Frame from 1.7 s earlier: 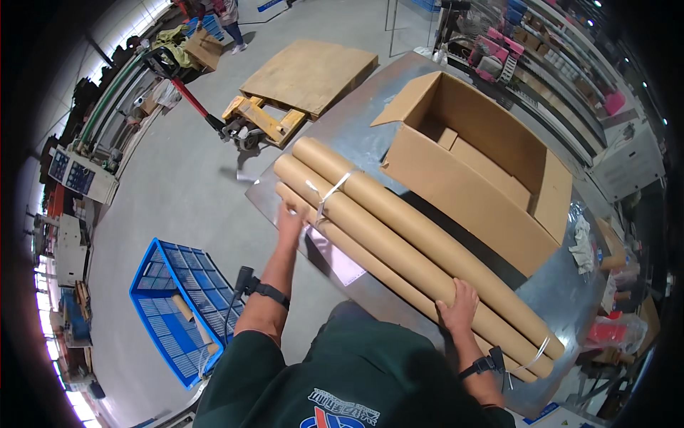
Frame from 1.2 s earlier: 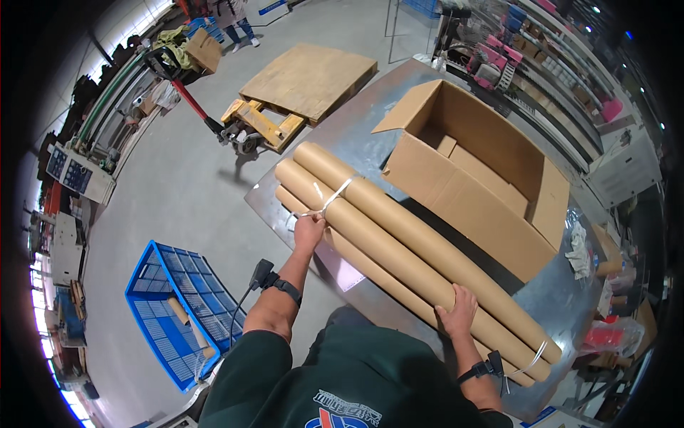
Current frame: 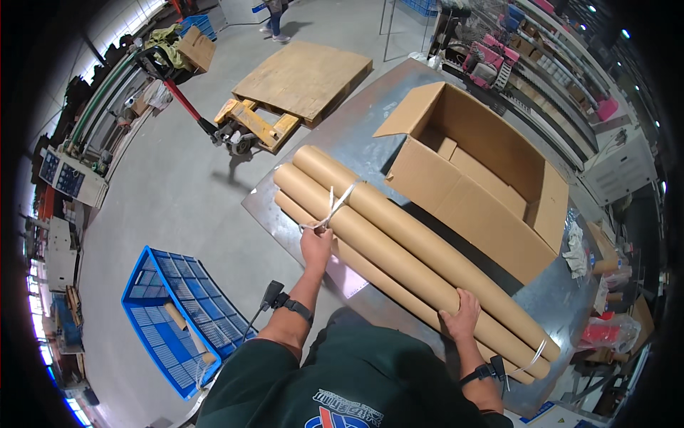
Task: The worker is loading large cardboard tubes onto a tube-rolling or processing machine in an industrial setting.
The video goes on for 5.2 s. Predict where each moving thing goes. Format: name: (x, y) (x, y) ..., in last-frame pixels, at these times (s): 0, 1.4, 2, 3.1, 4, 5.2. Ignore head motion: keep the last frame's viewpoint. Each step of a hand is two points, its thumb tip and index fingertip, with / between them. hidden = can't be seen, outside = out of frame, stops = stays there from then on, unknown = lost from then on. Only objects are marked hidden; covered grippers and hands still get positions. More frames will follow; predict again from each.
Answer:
bundle of cardboard tubes: (411, 267) (416, 270) (416, 264) (418, 242) hidden (418, 250)
long cardboard tube: (411, 269) (415, 276) (413, 268) (416, 242) hidden (415, 250)
long cardboard tube: (430, 246) (432, 250) (433, 246) (432, 222) hidden (432, 227)
white tie string: (329, 214) (328, 220) (335, 203) (322, 197) (319, 190) (322, 179)
left hand: (329, 229)/(323, 231) (298, 268)/(287, 265) (313, 218)/(312, 226) (321, 245)/(312, 232) (318, 234)/(321, 239) (323, 264)/(322, 262)
right hand: (445, 313)/(461, 291) (441, 313)/(459, 292) (446, 311)/(462, 288) (458, 292)/(475, 271) unknown

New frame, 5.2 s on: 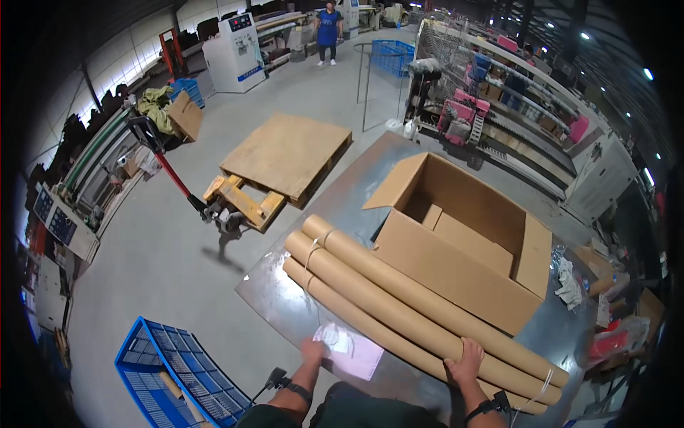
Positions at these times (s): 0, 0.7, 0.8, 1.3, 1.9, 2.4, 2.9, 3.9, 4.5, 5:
bundle of cardboard tubes: (411, 323) (407, 318) (412, 319) (407, 336) (413, 344) (405, 343) (407, 335) (428, 355) (439, 354) (439, 354)
long cardboard tube: (409, 324) (402, 319) (407, 321) (402, 329) (407, 332) (400, 331) (408, 330) (430, 383) (454, 385) (428, 391)
long cardboard tube: (423, 301) (417, 298) (422, 299) (417, 312) (423, 319) (415, 319) (419, 312) (445, 343) (460, 351) (460, 351)
pink paper with white label: (348, 351) (253, 273) (259, 244) (335, 195) (349, 204) (358, 204) stops
white tie string: (310, 267) (310, 267) (310, 267) (310, 267) (310, 267) (310, 267) (352, 261) (366, 332) outside outside
left hand: (322, 343)/(321, 341) (228, 283)/(228, 278) (232, 253)/(232, 248) (308, 192)/(307, 188) (328, 196)/(326, 192) (338, 205)/(332, 191) (352, 273)/(353, 256) (292, 297)/(296, 289) (295, 301)/(294, 301) (269, 313)/(283, 307)
right hand: (450, 362)/(467, 341) (450, 360)/(466, 338) (449, 361)/(465, 339) (449, 364)/(465, 343) (447, 365)/(463, 344) (447, 364)/(462, 345) (445, 366)/(461, 344) (479, 410)/(488, 393) (443, 393)/(448, 377) (463, 410)/(475, 388)

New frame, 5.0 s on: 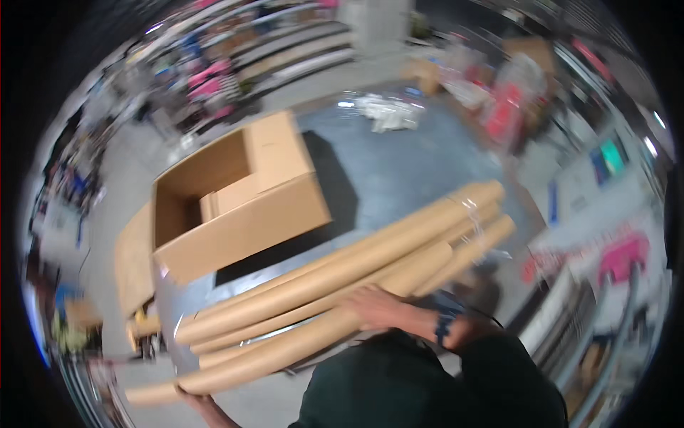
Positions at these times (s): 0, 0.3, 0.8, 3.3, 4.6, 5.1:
long cardboard tube: (315, 337) (281, 351) (194, 385) hidden outside outside
left hand: (176, 384)/(185, 372) (201, 381)/(203, 376) outside unknown
right hand: (360, 327)/(340, 304) (365, 332)/(345, 306) (285, 284)/(258, 252) unknown

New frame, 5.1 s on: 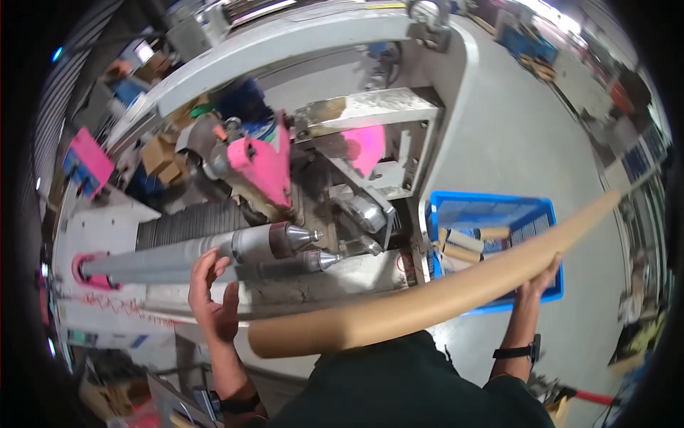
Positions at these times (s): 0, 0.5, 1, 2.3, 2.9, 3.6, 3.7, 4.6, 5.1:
long cardboard tube: (444, 300) (488, 225) (428, 214) (171, 256) (119, 279) (150, 259) stops
long cardboard tube: outside outside outside outside outside outside outside outside (171, 416)
left hand: (233, 281)/(212, 255) (239, 310)/(234, 302) (327, 304)/(316, 288) (178, 275)/(185, 267) (253, 394)/(253, 392) outside outside outside outside
right hand: (562, 255)/(545, 237) (586, 210)/(576, 200) (540, 184)/(527, 177) (286, 253)/(267, 219) (165, 264)/(155, 244) (317, 339)/(307, 329) (330, 345)/(324, 335) (303, 417)/(298, 412) outside

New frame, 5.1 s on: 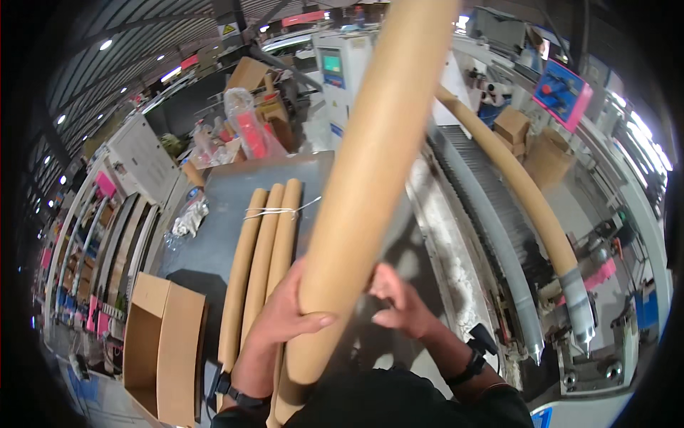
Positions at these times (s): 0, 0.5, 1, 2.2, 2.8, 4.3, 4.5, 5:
long cardboard tube: (358, 203) (589, 358) outside (516, 419) (520, 366) (456, 199) (453, 197) (464, 225)
left hand: (334, 326)/(327, 262) (477, 366)/(500, 322) (396, 337)/(396, 323) (432, 364)/(427, 354) (420, 352)/(415, 343) (390, 207)/(388, 207) (391, 191)/(391, 191) (464, 116)/(468, 111)
right hand: (376, 321)/(368, 270) (606, 394)/(616, 354) unknown

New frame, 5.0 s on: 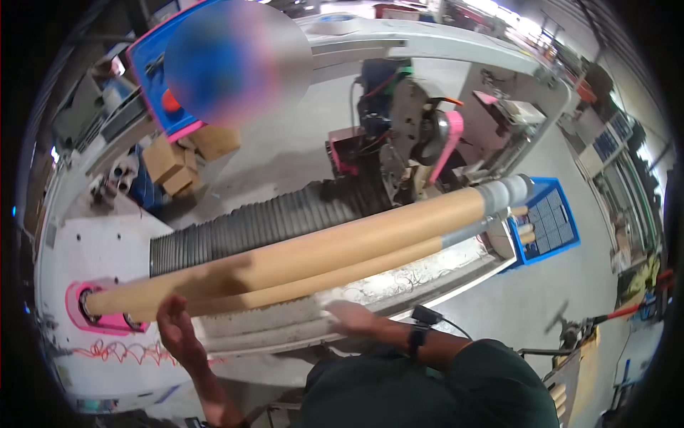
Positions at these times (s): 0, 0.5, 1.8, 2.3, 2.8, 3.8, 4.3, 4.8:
left hand: (184, 314)/(172, 297) (216, 38)/outside (196, 82)/(187, 70) (205, 89)/(198, 70) (197, 82)/(189, 63) (184, 79)/(177, 83) (191, 76)/(183, 81) (228, 70)/(183, 78)
right hand: (333, 329)/(327, 308) (448, 352)/(452, 346) (473, 339)/(471, 337) (467, 345)/(466, 344) (475, 325)/(474, 325) (473, 338)/(473, 338) (475, 333)/(473, 332) (474, 334)/(471, 333)

